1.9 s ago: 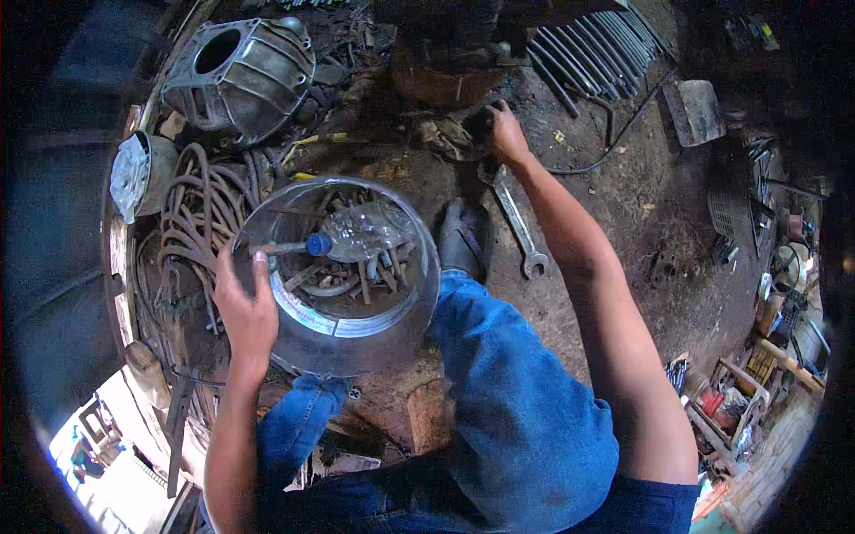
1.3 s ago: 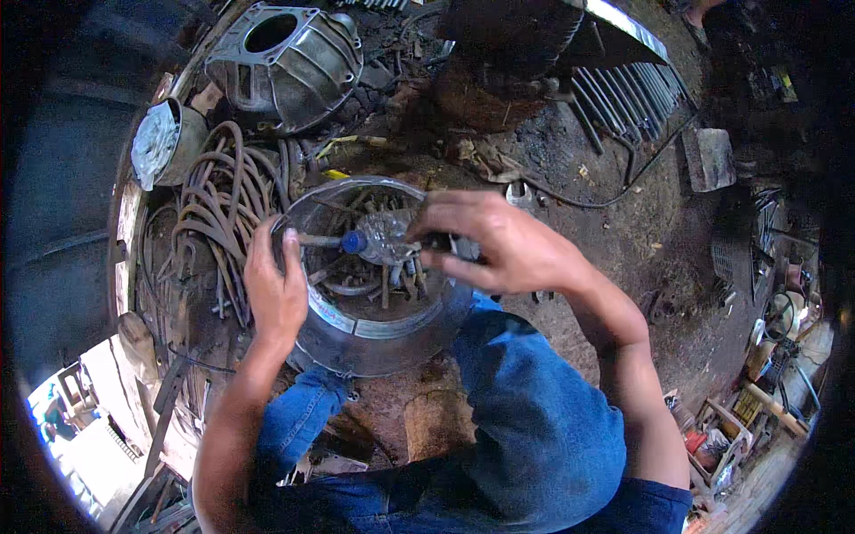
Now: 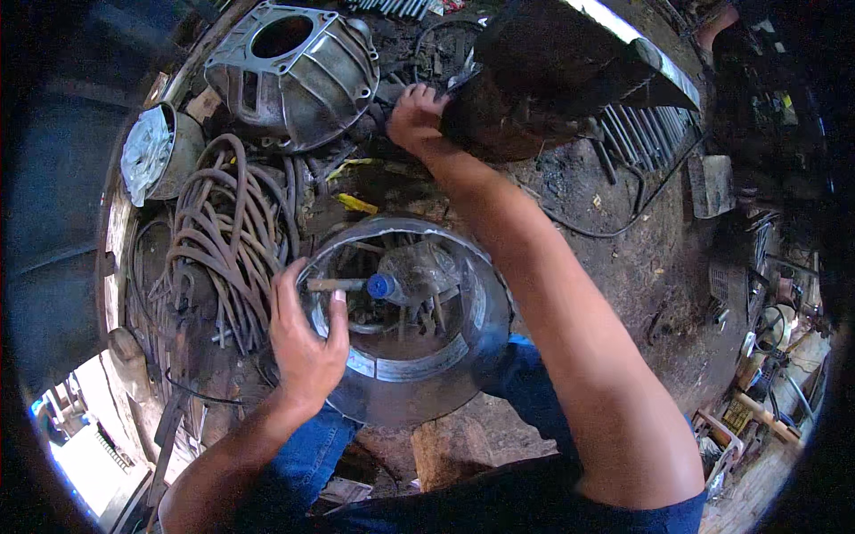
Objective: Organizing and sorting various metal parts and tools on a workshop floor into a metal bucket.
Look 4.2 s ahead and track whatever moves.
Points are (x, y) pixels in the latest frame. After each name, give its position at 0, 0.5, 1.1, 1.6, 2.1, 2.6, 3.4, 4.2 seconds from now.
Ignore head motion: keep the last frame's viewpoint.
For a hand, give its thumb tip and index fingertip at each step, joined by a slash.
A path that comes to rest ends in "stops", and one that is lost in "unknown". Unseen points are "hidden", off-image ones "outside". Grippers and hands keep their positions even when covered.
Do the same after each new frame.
translucent bucket of scrap parts: (403, 318) (394, 321) (397, 318) (398, 317) (396, 322) (396, 328) (414, 318) (417, 299)
left hand: (330, 295)/(302, 263) (332, 300)/(303, 266) (335, 298)/(306, 263) (336, 295)/(307, 262) (333, 292)/(303, 261) (322, 286)/(300, 268) (352, 283)/(318, 257) (299, 285)/(283, 266)
right hand: (398, 106)/(414, 82) (386, 87)/(400, 66) (387, 88)/(394, 70) (374, 98)/(391, 83) (368, 105)/(364, 113) (330, 114)/(343, 95) (252, 72)/(291, 40) unknown

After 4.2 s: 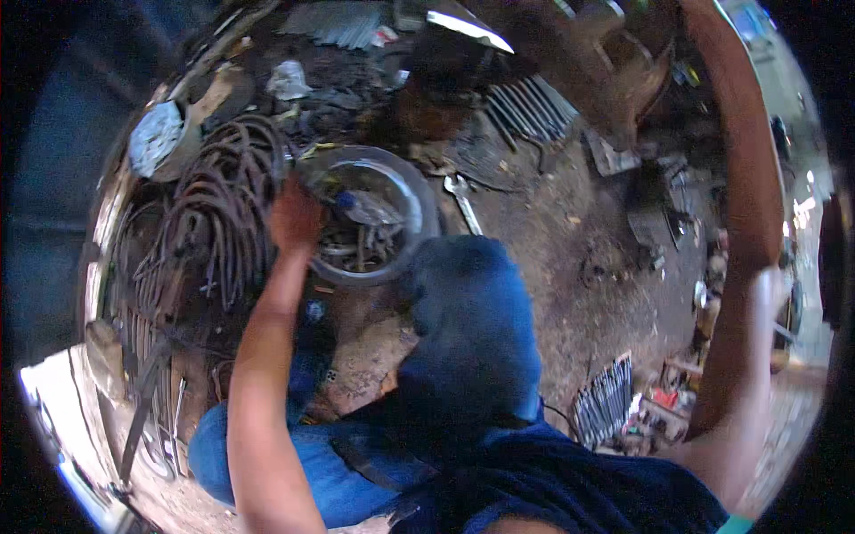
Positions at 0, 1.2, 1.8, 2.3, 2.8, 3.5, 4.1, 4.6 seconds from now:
gray metal bell housing: (608, 67) (569, 430) (551, 438) (551, 430) (547, 420) (547, 420) hidden hidden
left hand: (309, 191)/(298, 178) (301, 155)/(295, 138) (300, 170)/(300, 150) (299, 200)/(300, 177) (262, 205)/(252, 185) (258, 206)/(237, 185) (232, 188)/(219, 161) (238, 182)/(215, 153)
right hand: outside (587, 425)/(581, 438) (552, 428)/(540, 441) (552, 416)/(541, 427) (552, 397)/(571, 405) (497, 244)/(498, 239) (431, 149)/(425, 140) (378, 117)/(377, 112)

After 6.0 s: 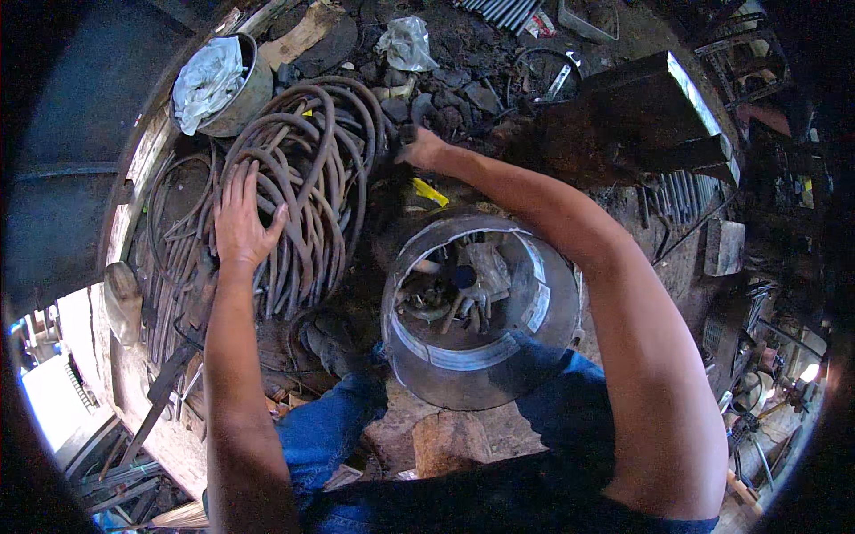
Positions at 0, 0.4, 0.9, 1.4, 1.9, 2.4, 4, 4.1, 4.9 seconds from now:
beige power socket strip: hidden hidden hidden hidden hidden hidden (280, 465) (280, 465) (303, 397)
crumpled clear plastic bag: (406, 44) (406, 44) (406, 44) (406, 44) (373, 52) (381, 51) stops
left hand: (282, 205)/(251, 161) (267, 216)/(236, 174) (273, 215)/(241, 173) (268, 218)/(237, 178) (263, 221)/(231, 181) (277, 211)/(244, 172) (199, 448)/(203, 440) (205, 442)/(210, 436) (309, 406)/(285, 392)
right hand: (397, 150)/(398, 137) (392, 157)/(394, 148) (386, 95)/(390, 92) (428, 98)/(427, 91) (405, 100)/(401, 90) (425, 95)/(418, 75) (574, 185)/(561, 163) (569, 192)/(558, 169) (508, 384)/(491, 337)

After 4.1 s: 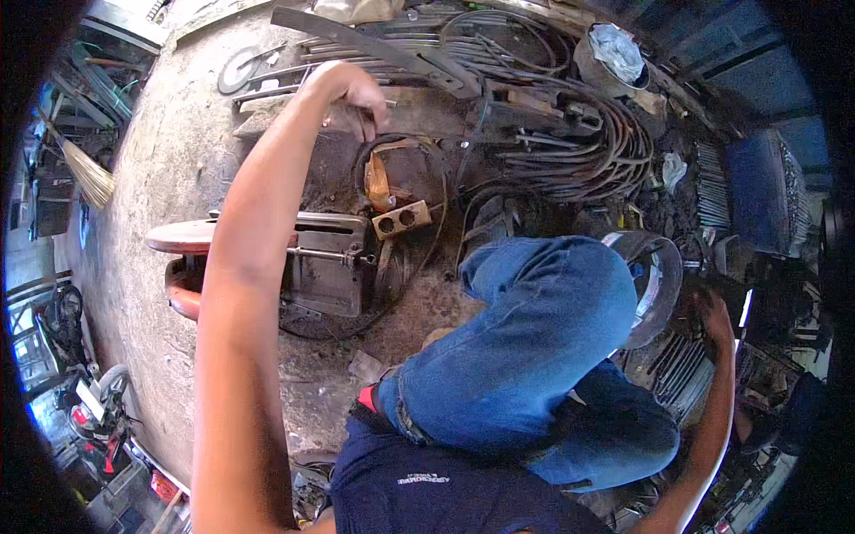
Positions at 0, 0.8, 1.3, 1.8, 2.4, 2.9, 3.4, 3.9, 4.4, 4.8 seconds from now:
beige power socket strip: (401, 219) (404, 216) (419, 224) (422, 253) stops
short dark metal tube: hidden hidden hidden hidden (594, 216) (578, 177) (375, 243) (351, 330) (387, 305) (456, 248)
left hand: (387, 124)/(379, 129) (397, 226)/(405, 197) (416, 236)/(409, 220) (450, 295)/(459, 266) (594, 228)/(602, 205) (587, 189)/(590, 165) (382, 248)/(378, 240) (358, 337)/(345, 334) (388, 315)/(389, 301) (469, 251)/(464, 235)
right hand: (697, 296)/(694, 289) (668, 315)/(673, 294) (668, 312)/(672, 296) (676, 323)/(682, 308) (669, 277)/(665, 267) (659, 275)/(657, 270) (644, 294)/(647, 273) (662, 287)/(665, 269) (660, 290)/(663, 274) (652, 304)/(657, 290)

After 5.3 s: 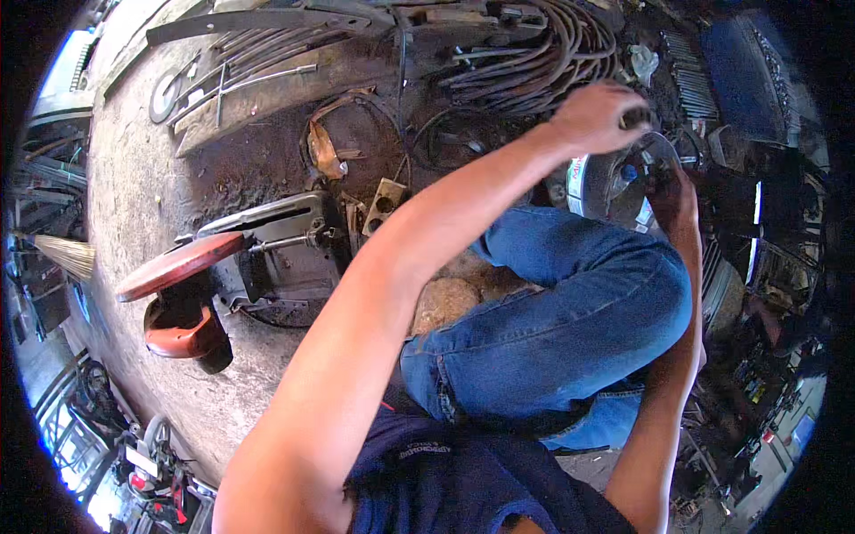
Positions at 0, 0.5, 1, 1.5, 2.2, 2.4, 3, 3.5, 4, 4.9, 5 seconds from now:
black power cable: (390, 123) (377, 118) (371, 166) (388, 165) (397, 151) stops
left hand: (636, 134)/(630, 109) (363, 111)/(364, 94) (349, 147)/(351, 128) (383, 151)/(386, 136) (421, 12)/(406, 9) (597, 34)/(581, 17) (437, 57)/(437, 49) (440, 56)/(450, 51) (450, 54)/(455, 45) (338, 141)/(320, 121) (343, 151)/(311, 141)
right hand: (665, 163)/(648, 154) (647, 191)/(640, 188) (648, 196)/(643, 193) (655, 205)/(650, 203) (630, 141)/(636, 131) (625, 115)/(641, 88) (694, 185)/(685, 182) (663, 188)/(662, 177) (668, 230)/(663, 221) (651, 166)/(652, 156) (644, 151)/(648, 138)

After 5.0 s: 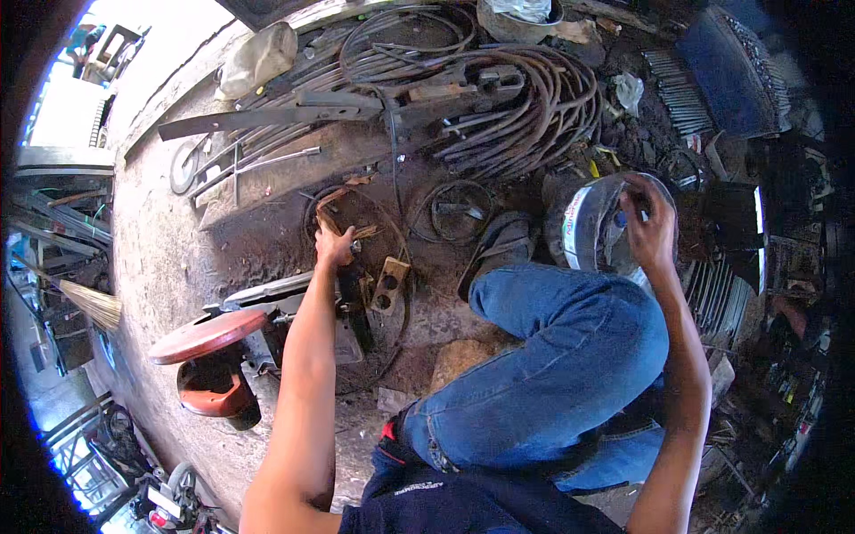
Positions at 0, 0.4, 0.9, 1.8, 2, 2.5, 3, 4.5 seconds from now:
torn brown paper scrap: (330, 224) (344, 225) (405, 226) stops
black power cable: (387, 220) (387, 220) (353, 199) (346, 208) stops
short thin metal rod: (306, 196) (306, 196) (306, 196) (306, 196) (301, 200) (309, 188) (351, 178) hidden
left hand: (352, 228)/(322, 219) (365, 246)/(353, 237) (352, 211)/(338, 199) (333, 220)/(332, 199) (325, 226)/(326, 215) (319, 200)/(314, 191) (380, 150)/(373, 139) (377, 261)/(370, 255)
right hand: (626, 196)/(629, 181) (578, 190)/(580, 174) (568, 194)/(572, 181) (570, 193)/(574, 181) (566, 194)/(570, 183) (568, 192)/(569, 182) (566, 193)/(571, 173) (623, 239)/(625, 226)

